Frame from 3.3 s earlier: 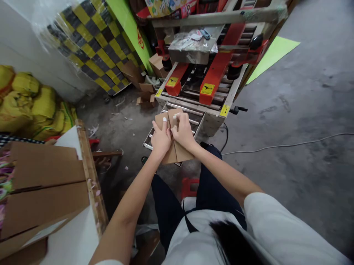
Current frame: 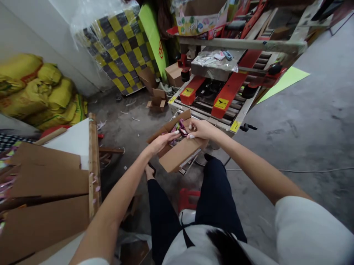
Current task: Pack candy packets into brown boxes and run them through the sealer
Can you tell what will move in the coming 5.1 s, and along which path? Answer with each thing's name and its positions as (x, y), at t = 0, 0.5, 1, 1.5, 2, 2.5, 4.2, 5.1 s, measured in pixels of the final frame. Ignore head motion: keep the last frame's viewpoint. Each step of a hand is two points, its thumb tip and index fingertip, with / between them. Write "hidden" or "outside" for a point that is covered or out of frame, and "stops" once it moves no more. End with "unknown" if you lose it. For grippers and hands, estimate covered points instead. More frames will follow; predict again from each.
brown box of candy packets: (177, 142) (182, 139) (184, 142) (186, 139) (194, 114) hidden hidden hidden
brown box of candy packets: (44, 228) (44, 228) (44, 228) (44, 228) (44, 228) (44, 228) (179, 138) (176, 138)
left hand: (178, 143)/(181, 134) (191, 147)/(180, 132) (166, 122)/(173, 124) (183, 134)/(183, 125) (167, 144)/(162, 133) outside (161, 150)/(150, 139) (183, 144)/(180, 128)
right hand: (187, 138)/(188, 129) (180, 136)/(176, 129) (179, 139)/(178, 134) (190, 135)/(187, 126) (181, 132)/(187, 111) (101, 213)/(95, 204) (197, 122)/(198, 113) (185, 114)/(186, 115)

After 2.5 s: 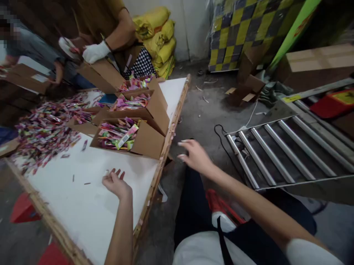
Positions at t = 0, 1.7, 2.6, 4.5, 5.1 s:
brown box of candy packets: (127, 138) (301, 147) (286, 143) (281, 153) (298, 145)
left hand: (113, 172)/(108, 172) (272, 146)/(264, 125) (318, 160)/(310, 137) unknown
right hand: (180, 155)/(178, 145) outside (344, 123)/(332, 125) (318, 141)/(340, 130) (269, 158)/(300, 141)

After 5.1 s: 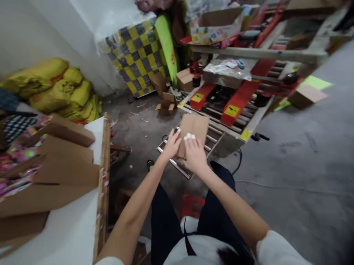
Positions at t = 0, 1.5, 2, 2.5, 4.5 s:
brown box of candy packets: (47, 185) outside (159, 154) (186, 140) (192, 145)
right hand: (181, 157)/(187, 137) (47, 212)/(46, 215) (185, 136)/(183, 136) (207, 124)/(204, 122) (195, 120)/(193, 121)

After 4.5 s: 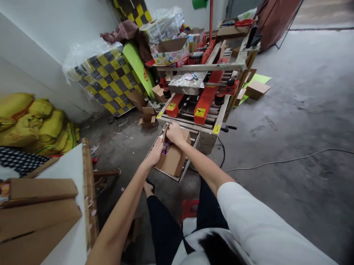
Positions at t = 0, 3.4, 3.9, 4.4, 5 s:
brown box of candy packets: (36, 230) outside (116, 191) (163, 147) (166, 147)
right hand: (170, 128)/(168, 129) outside (133, 175)/(135, 154) (178, 128)/(176, 119) (165, 134)/(171, 134)

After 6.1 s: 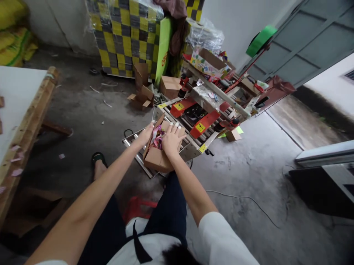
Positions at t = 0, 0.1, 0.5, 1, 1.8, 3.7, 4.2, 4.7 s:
brown box of candy packets: (163, 146) (164, 146) (167, 145) (169, 144) (172, 141) hidden hidden hidden
brown box of candy packets: outside outside outside outside outside outside (133, 157) (165, 140)
left hand: (151, 121)/(154, 120) (158, 123)/(163, 122) (167, 138)/(168, 130) (168, 140)/(167, 130) (171, 140)/(168, 128) unknown
right hand: (168, 132)/(171, 123) (169, 132)/(172, 123) (180, 132)/(183, 123) (188, 140)/(189, 134) (179, 144)/(183, 136) (25, 196)/(14, 206) unknown

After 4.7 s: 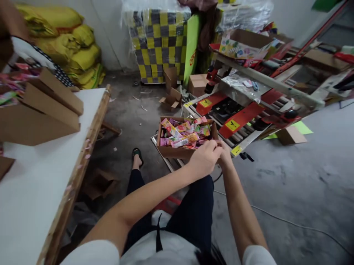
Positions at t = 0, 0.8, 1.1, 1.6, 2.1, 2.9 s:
left hand: (213, 154)/(215, 153) (180, 153)/(177, 147) (181, 148)/(178, 146) (180, 140)/(178, 131) (182, 137)/(183, 131) (188, 148)/(192, 149)

